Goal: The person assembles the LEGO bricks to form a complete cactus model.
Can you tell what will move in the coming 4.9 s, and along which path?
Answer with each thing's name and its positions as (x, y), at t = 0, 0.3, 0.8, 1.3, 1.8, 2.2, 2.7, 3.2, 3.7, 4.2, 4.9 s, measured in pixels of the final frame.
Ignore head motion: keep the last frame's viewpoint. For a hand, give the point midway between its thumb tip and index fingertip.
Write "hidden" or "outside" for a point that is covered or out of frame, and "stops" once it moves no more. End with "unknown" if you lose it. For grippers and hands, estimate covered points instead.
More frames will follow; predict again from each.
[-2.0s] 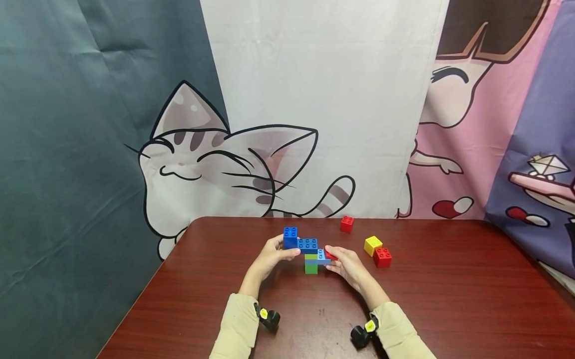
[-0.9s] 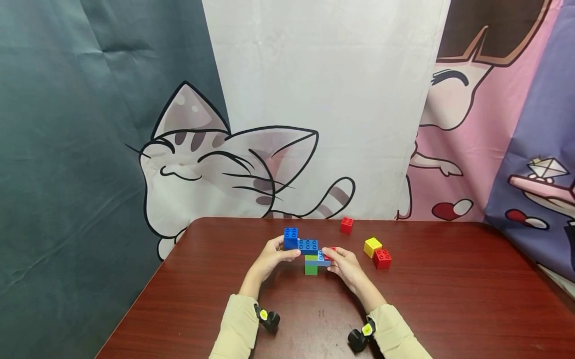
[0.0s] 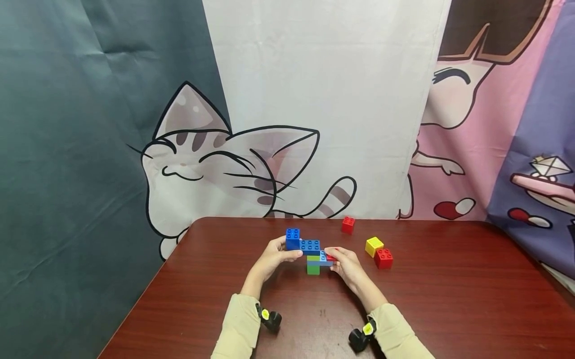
right hand: (325, 251) (326, 251) (326, 251) (327, 250) (330, 247) (338, 240) (360, 232) (379, 230) (386, 241) (385, 251) (382, 258)

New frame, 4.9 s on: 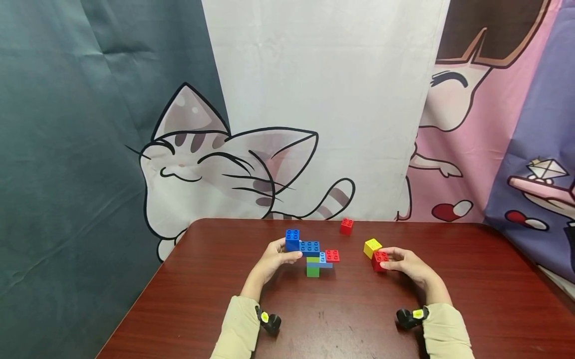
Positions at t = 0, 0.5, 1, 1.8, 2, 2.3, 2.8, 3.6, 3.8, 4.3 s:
red LEGO brick: (380, 261) (377, 260) (365, 252) (342, 249) stops
right hand: (380, 260) (378, 255) (365, 249) (341, 250) (340, 250) (338, 249) stops

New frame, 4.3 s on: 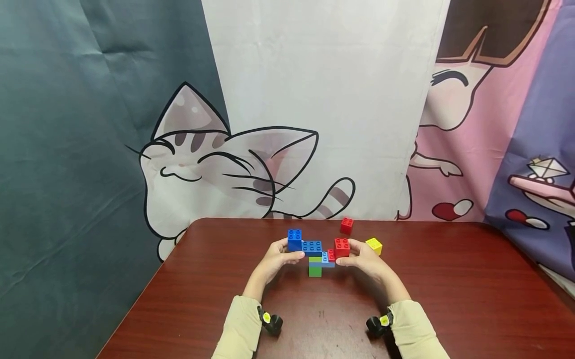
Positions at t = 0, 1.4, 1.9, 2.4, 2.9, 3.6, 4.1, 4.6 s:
yellow LEGO brick: (375, 246) (375, 246) (375, 246) (373, 247) (373, 247) (375, 245) (366, 241) (367, 233)
right hand: (336, 252) (359, 242) (376, 238) (375, 244) (374, 248) (374, 246) (366, 241) (366, 231)

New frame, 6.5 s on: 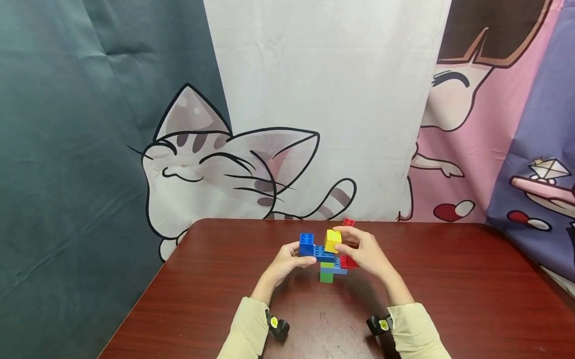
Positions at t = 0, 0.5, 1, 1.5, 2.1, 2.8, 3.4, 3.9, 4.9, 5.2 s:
right hand: (334, 240) (330, 241) (328, 243) (329, 246) (329, 246) (329, 246) (331, 242) (360, 223) (354, 225) (350, 223)

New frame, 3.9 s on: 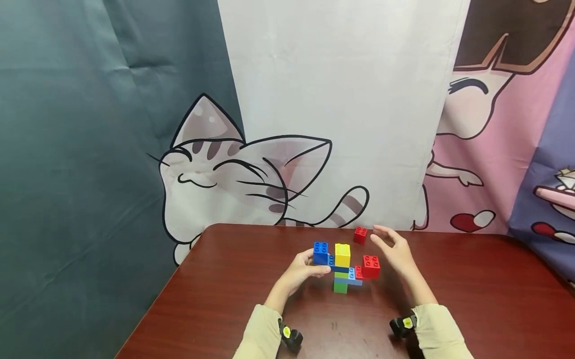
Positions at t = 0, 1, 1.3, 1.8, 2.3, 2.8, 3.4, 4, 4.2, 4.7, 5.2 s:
red LEGO brick: (360, 235) (361, 235) (361, 234) (362, 235) (370, 237) (376, 240) (374, 225) (360, 223) (357, 223) (348, 232) (345, 239)
right hand: (373, 232) (367, 233) (363, 232) (366, 236) (375, 235) (382, 237) (379, 220) (364, 217) (360, 219) (346, 229) (344, 236)

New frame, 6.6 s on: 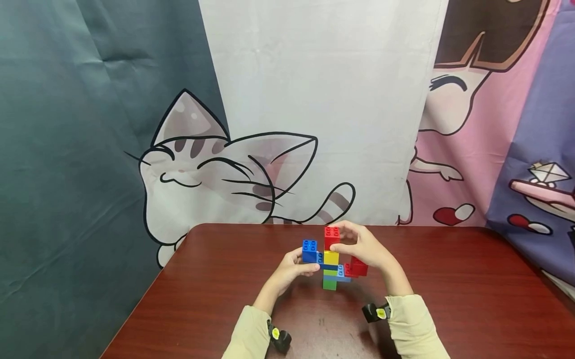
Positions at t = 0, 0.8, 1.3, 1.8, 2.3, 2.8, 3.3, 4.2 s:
yellow LEGO brick: (331, 257) (332, 258) (332, 259) (331, 259) (331, 258) (332, 257) (334, 248) (336, 244)
red LEGO brick: (332, 238) (333, 239) (333, 240) (333, 240) (333, 239) (333, 238) (340, 227) (340, 225)
right hand: (329, 239) (330, 242) (331, 243) (331, 243) (331, 242) (331, 237) (339, 227) (342, 223)

